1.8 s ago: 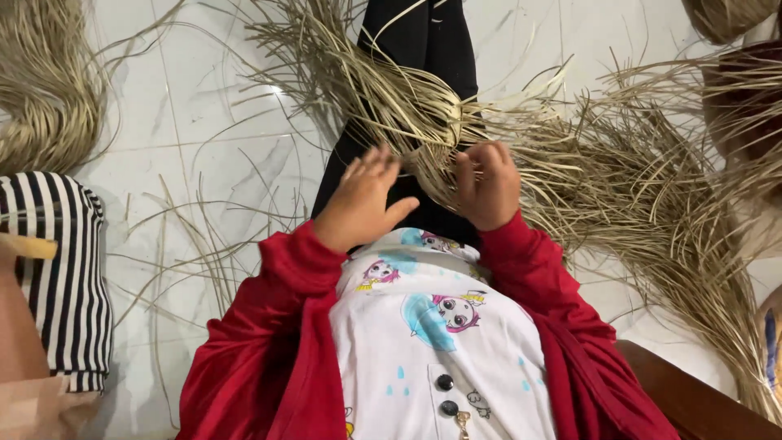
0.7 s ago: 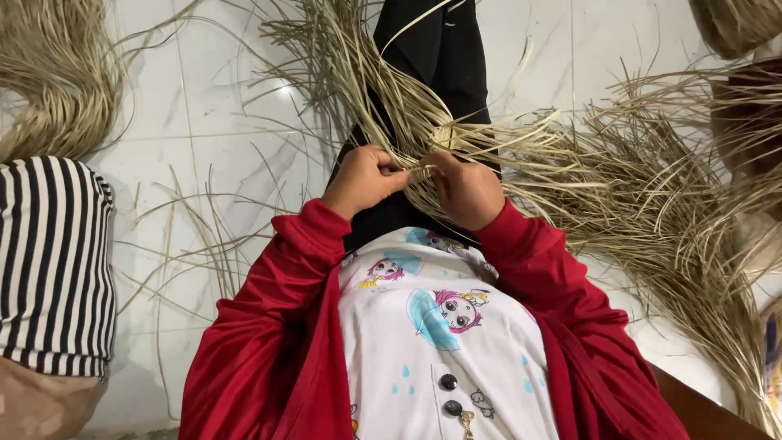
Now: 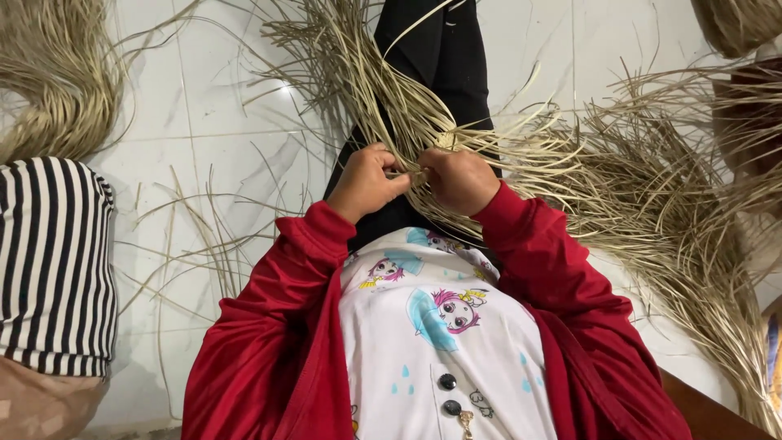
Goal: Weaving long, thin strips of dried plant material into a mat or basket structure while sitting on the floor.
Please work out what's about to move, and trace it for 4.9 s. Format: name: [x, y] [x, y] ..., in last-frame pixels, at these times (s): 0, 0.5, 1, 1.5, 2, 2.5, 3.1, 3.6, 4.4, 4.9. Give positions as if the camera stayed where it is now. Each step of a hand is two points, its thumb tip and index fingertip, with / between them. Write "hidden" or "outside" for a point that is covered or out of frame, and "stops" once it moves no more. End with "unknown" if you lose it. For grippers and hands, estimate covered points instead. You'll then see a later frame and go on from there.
left hand: [415, 179]/[399, 181] [410, 187]/[404, 183] [410, 178]/[401, 175] [409, 171]/[403, 173] [407, 174]/[403, 177] [409, 175]/[403, 177] [413, 175]/[406, 175] [414, 171]/[408, 174] [417, 186]/[411, 193] [407, 179]/[402, 181]
right hand: [428, 173]/[422, 168] [424, 177]/[422, 173] [411, 174]/[419, 161] [416, 195]/[412, 192] [423, 198]/[420, 195] [422, 195]/[430, 198] [424, 198]/[430, 197] [425, 197]/[419, 198] [420, 180]/[416, 177] [426, 213]/[416, 211]

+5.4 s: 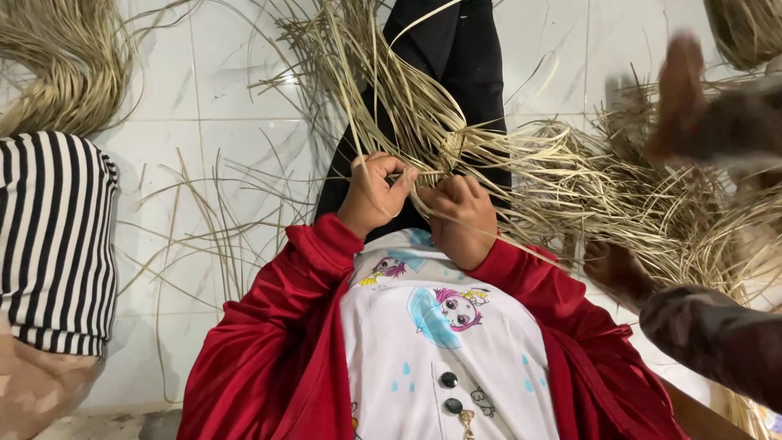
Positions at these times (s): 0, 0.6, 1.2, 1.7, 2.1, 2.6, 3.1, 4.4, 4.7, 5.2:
left hand: [415, 173]/[409, 179] [413, 173]/[406, 182] [414, 178]/[407, 184] [415, 180]/[413, 183] [415, 182]/[411, 187] [418, 185]/[411, 191] [421, 189]/[414, 198] [425, 176]/[410, 183] [421, 176]/[412, 179] [421, 185]/[410, 188]
right hand: [430, 203]/[418, 195] [424, 206]/[421, 208] [433, 176]/[417, 147] [417, 163]/[424, 158] [422, 175]/[420, 171] [423, 178]/[417, 170] [428, 181]/[423, 179] [431, 197]/[436, 202] [424, 198]/[429, 208] [432, 181]/[421, 161]

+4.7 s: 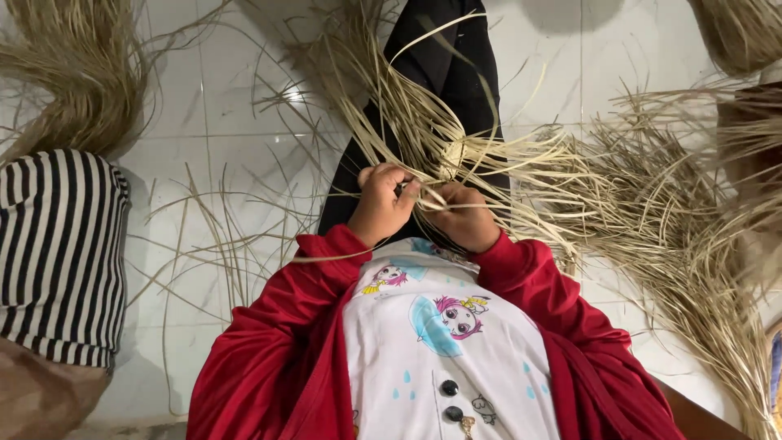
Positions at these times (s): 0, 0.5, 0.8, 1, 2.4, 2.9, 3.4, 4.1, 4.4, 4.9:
right hand: [427, 205]/[431, 215] [434, 188]/[423, 168] [436, 188]/[431, 165] [438, 188]/[429, 163] [438, 214]/[426, 216] [427, 214]/[423, 202] [433, 205]/[436, 199] [430, 198]/[452, 210] [443, 206]/[435, 199] [433, 193]/[440, 189]

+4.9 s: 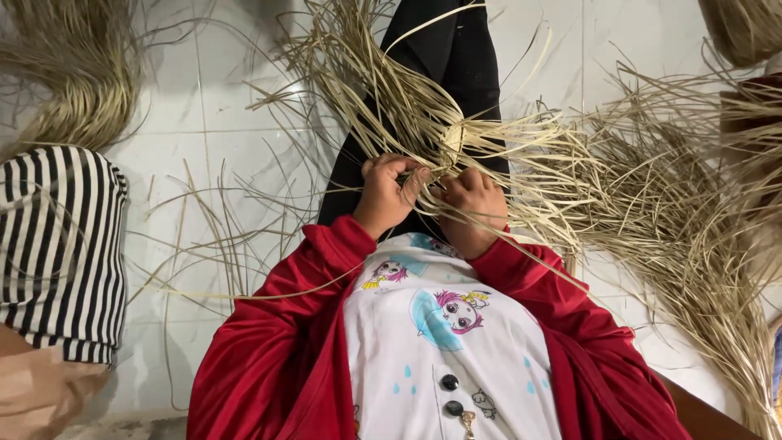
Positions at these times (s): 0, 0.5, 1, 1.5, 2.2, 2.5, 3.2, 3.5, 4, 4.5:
left hand: [429, 171]/[423, 172] [422, 172]/[417, 174] [426, 183]/[414, 186] [426, 182]/[422, 187] [428, 181]/[426, 185] [421, 176]/[423, 169] [434, 177]/[426, 178] [427, 175]/[425, 176] [428, 187]/[420, 180] [423, 188]/[423, 181]
right hand: [433, 189]/[440, 184] [425, 190]/[426, 199] [435, 185]/[425, 166] [426, 160]/[435, 160] [446, 167]/[428, 172] [453, 195]/[440, 198] [438, 205]/[440, 194] [439, 194]/[437, 192] [422, 187]/[419, 183] [440, 173]/[435, 162]

